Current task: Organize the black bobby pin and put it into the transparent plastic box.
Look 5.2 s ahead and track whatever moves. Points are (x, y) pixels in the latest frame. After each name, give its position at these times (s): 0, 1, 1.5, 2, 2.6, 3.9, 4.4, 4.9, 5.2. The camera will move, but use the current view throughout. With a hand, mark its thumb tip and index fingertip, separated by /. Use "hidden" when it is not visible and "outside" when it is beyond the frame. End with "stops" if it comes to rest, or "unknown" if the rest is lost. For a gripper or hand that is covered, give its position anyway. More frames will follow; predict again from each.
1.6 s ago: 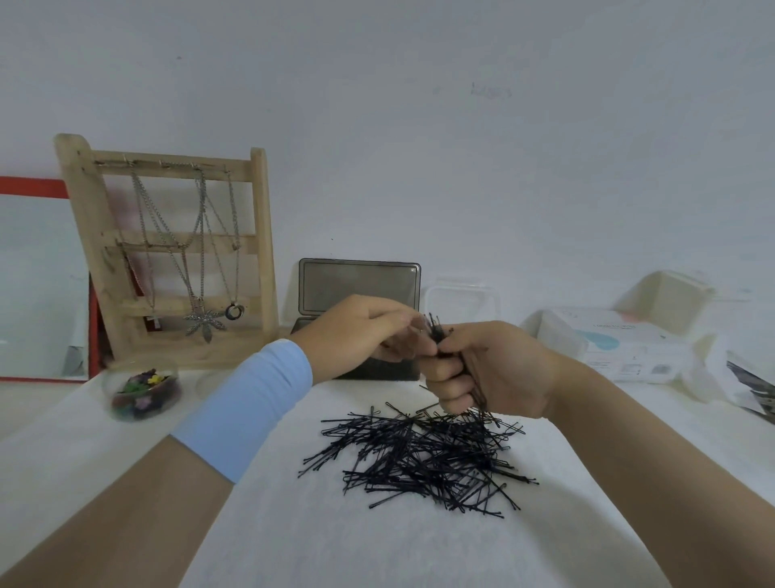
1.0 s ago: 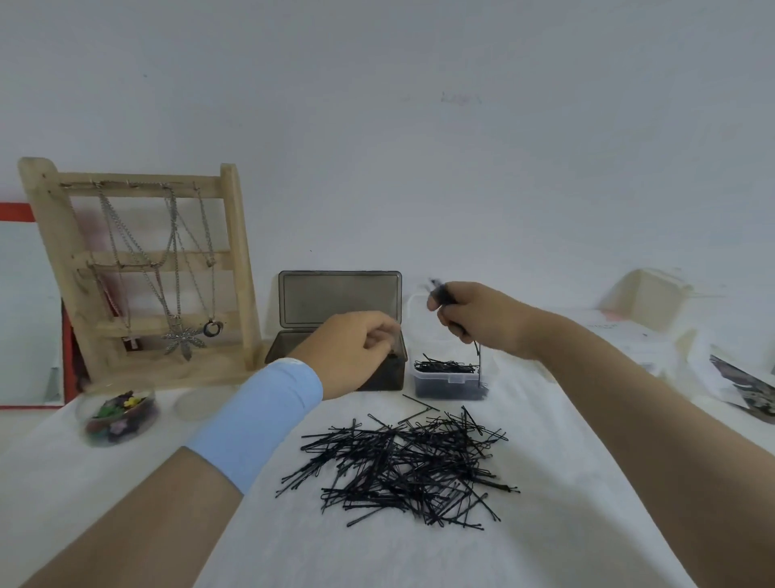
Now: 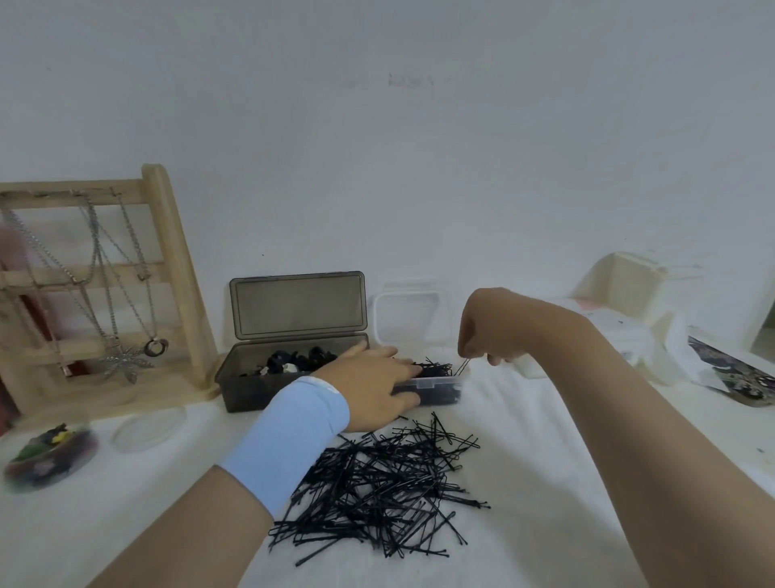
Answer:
tangled black bobby pins: (463, 366) (396, 325) (409, 337) hidden hidden hidden hidden hidden hidden
left hand: (417, 389)/(420, 364) (375, 308)/(380, 302) (390, 319)/(393, 314) (376, 389)/(381, 401) (387, 437)/(386, 447) (354, 423)/(347, 435) (309, 433)/(326, 443) (361, 422)/(355, 424) (327, 447)/(331, 436)
right hand: (478, 349)/(475, 356) (415, 329)/(406, 327) (416, 328)/(395, 327) (421, 398)/(448, 403) (418, 461)/(399, 417) (389, 436)/(390, 446) (396, 426)/(389, 446) (341, 414)/(352, 446) (380, 424)/(382, 446)

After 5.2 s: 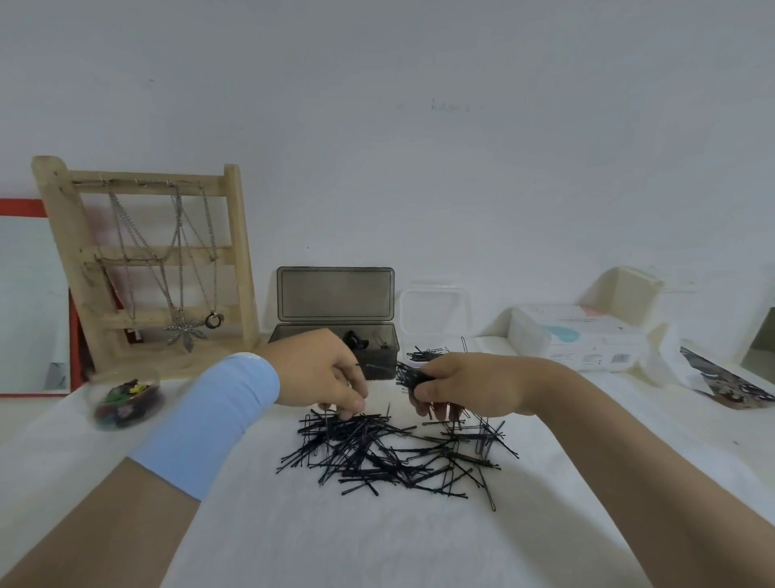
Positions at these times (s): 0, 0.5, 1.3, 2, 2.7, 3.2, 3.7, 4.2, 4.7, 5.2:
bunch of black bobby pins: (421, 383) (420, 376) (422, 377) (428, 366) (447, 321) (450, 311) (446, 313) (433, 336) (439, 353) (439, 353)
left hand: (369, 407)/(370, 400) (387, 349)/(385, 352) (376, 358)/(378, 385) (378, 353)/(384, 362) (405, 339)/(413, 326) (417, 360)/(429, 376) (375, 307)/(395, 351) (406, 305)/(407, 312) (448, 357)/(439, 336) (443, 360)/(441, 327)
right hand: (413, 392)/(414, 409) (392, 369)/(398, 386) (398, 372)/(405, 388) (404, 356)/(406, 361) (430, 306)/(430, 306) (435, 299)/(435, 296) (433, 307)/(425, 308) (431, 346)/(420, 333) (461, 337)/(473, 336) (474, 322)/(456, 333)

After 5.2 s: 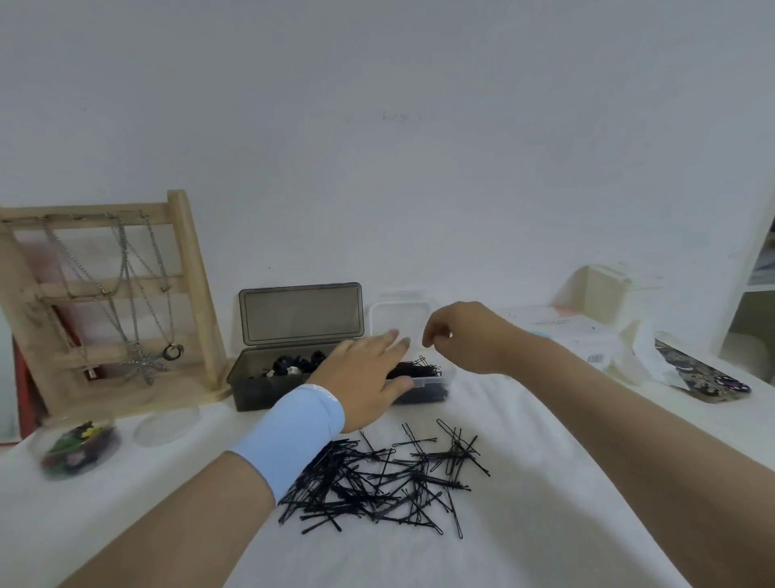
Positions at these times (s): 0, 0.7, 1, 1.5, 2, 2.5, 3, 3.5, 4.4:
pile of loose black bobby pins: (369, 483) (388, 468) (384, 469) (383, 468) (384, 464) (376, 463) (361, 472) stops
left hand: (410, 377)/(409, 342) (402, 471)/(402, 415) (388, 468)/(360, 433) (392, 446)/(394, 429) (415, 507)/(399, 416) (381, 493)/(382, 419) (378, 492)/(381, 431) (370, 479)/(370, 414) (374, 465)/(384, 414)
right hand: (440, 335)/(423, 347) (440, 470)/(475, 456) (436, 484)/(439, 483) (454, 448)/(428, 440) (451, 511)/(470, 498) (427, 433)/(416, 433) (375, 522)/(413, 479) (432, 449)/(381, 413) (400, 479)/(378, 420)

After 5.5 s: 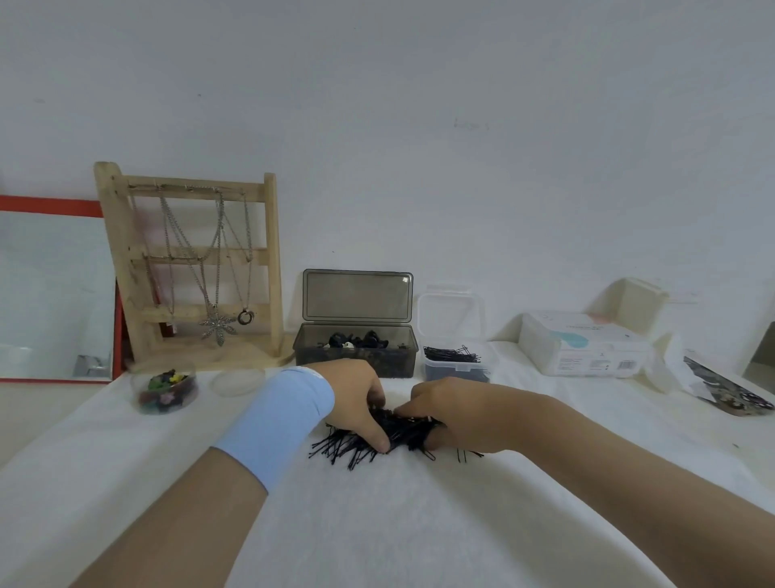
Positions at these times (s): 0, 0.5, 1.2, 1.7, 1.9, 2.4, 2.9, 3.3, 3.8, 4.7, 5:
bunch of black bobby pins: (418, 430) (444, 391) (445, 384) (443, 381) (440, 389) (445, 386) (451, 378) (462, 331) (474, 318) (461, 332) (462, 342)
left hand: (392, 442)/(382, 405) (391, 426)/(388, 401) (413, 344)/(425, 333) (419, 348)/(423, 329) (421, 346)/(427, 333) (428, 361)/(441, 336) (433, 346)/(437, 319) (458, 375)/(463, 391) (437, 347)/(461, 366) (418, 323)/(436, 353) (447, 303)/(457, 291)
right hand: (421, 438)/(397, 419) (450, 395)/(439, 411) (426, 381)/(424, 388) (424, 371)/(416, 376) (414, 379)/(415, 384) (422, 378)/(421, 382) (428, 364)/(428, 363) (448, 324)/(452, 312) (460, 313)/(466, 301) (448, 329)/(442, 319) (444, 345)/(436, 335)

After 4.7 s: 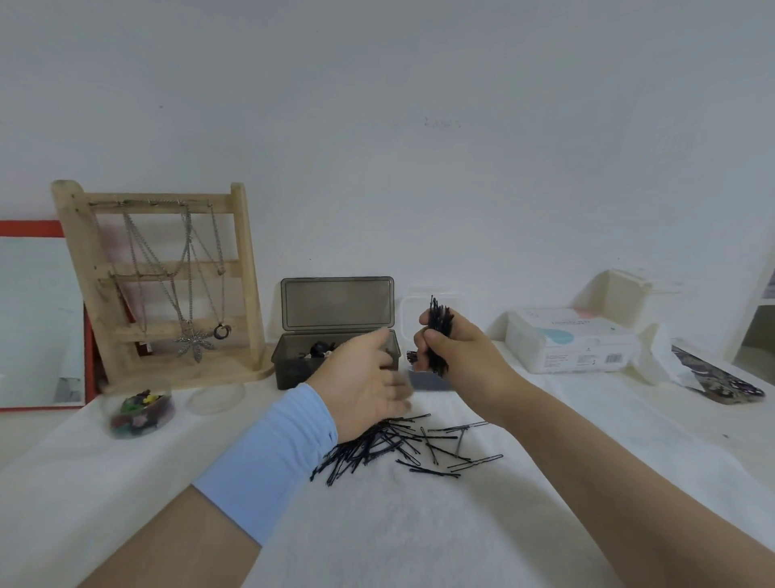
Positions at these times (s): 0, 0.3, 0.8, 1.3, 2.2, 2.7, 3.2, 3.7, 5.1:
bunch of black bobby pins: (438, 336) (440, 346) (436, 350) (449, 356) (442, 356) stops
crossed pair of black bobby pins: hidden hidden hidden hidden hidden (448, 324) (444, 320) (439, 318) (428, 328)
left hand: (393, 330)/(416, 359) (420, 308)/(431, 295) (403, 326)/(409, 313) (439, 369)/(440, 342) (432, 376)/(434, 346) (436, 322)/(436, 310) (431, 312)/(437, 316) (420, 314)/(426, 321) (403, 310)/(410, 317)
right hand: (426, 334)/(418, 324) (423, 350)/(413, 340) (439, 348)/(420, 330) (465, 347)/(452, 350) (461, 352)/(441, 359) (457, 321)/(444, 318) (455, 313)/(433, 314) (441, 326)/(442, 303) (443, 340)/(435, 335)

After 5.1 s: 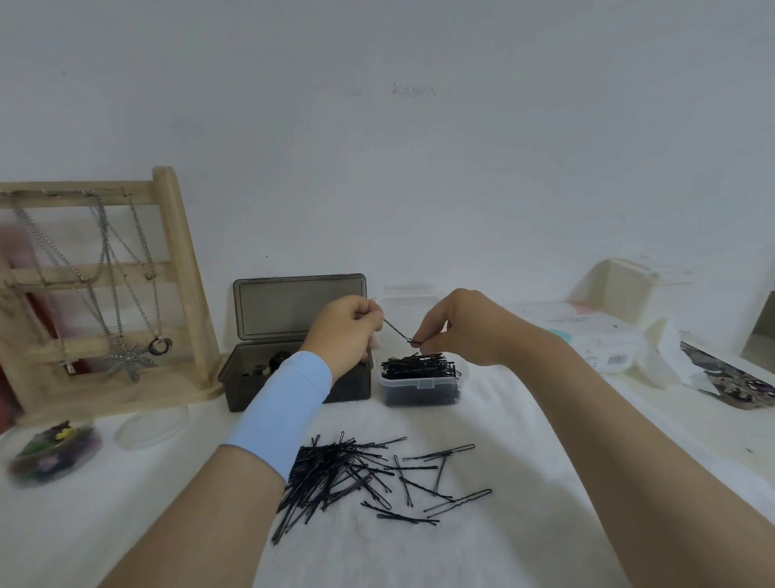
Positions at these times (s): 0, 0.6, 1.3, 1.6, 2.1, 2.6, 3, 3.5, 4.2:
black U-shaped hairpin: hidden hidden hidden (425, 326) (397, 314) (391, 313) (383, 338) hidden hidden
left hand: (373, 314)/(381, 322) (390, 366)/(395, 366) (408, 351)/(424, 345) (429, 334)/(424, 334) (385, 309)/(391, 315) (381, 305)/(386, 313) (369, 321)/(371, 321) (410, 362)/(412, 363) (397, 435)/(391, 395)
right hand: (421, 348)/(411, 343) (444, 361)/(450, 364) (449, 370)/(429, 370) (432, 340)/(426, 340) (422, 345)/(416, 333) (417, 334)/(403, 324) (424, 307)/(416, 311) (440, 352)/(432, 351) (446, 457)/(411, 423)

